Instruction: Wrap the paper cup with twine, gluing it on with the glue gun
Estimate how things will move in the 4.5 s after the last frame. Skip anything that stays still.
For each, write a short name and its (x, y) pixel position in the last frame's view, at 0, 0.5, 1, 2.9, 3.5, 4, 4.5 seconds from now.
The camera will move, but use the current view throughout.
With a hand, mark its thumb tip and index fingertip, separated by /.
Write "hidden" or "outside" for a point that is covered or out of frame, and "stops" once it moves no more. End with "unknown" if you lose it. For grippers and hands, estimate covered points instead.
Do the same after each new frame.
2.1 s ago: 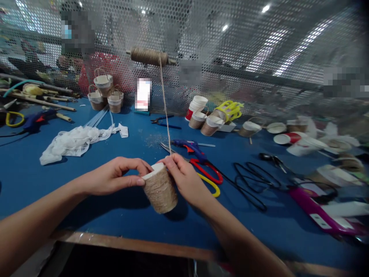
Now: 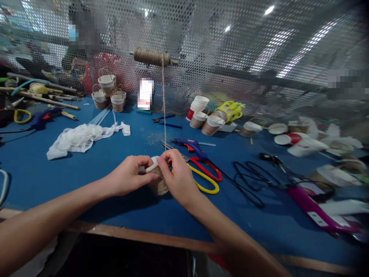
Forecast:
twine-wrapped paper cup: (157, 177) (158, 178) (159, 183) (146, 203) (152, 168) (153, 165) (151, 161)
blue hot glue gun: (191, 146) (191, 146) (191, 146) (191, 146) (190, 145) (199, 138) (184, 161)
strand of jute twine: (164, 109) (166, 109) (165, 110) (142, 115) (140, 128) stops
left hand: (159, 176)/(152, 178) (158, 177)/(150, 178) (160, 178)/(152, 178) (125, 172)/(123, 178) (148, 163)/(145, 170) (147, 160)/(144, 168) (146, 156)/(143, 163)
right hand: (160, 157)/(163, 163) (162, 155)/(162, 158) (160, 158)/(161, 162) (148, 195)/(145, 201) (189, 146)/(189, 144) (187, 147)/(188, 150) (176, 169)/(176, 171)

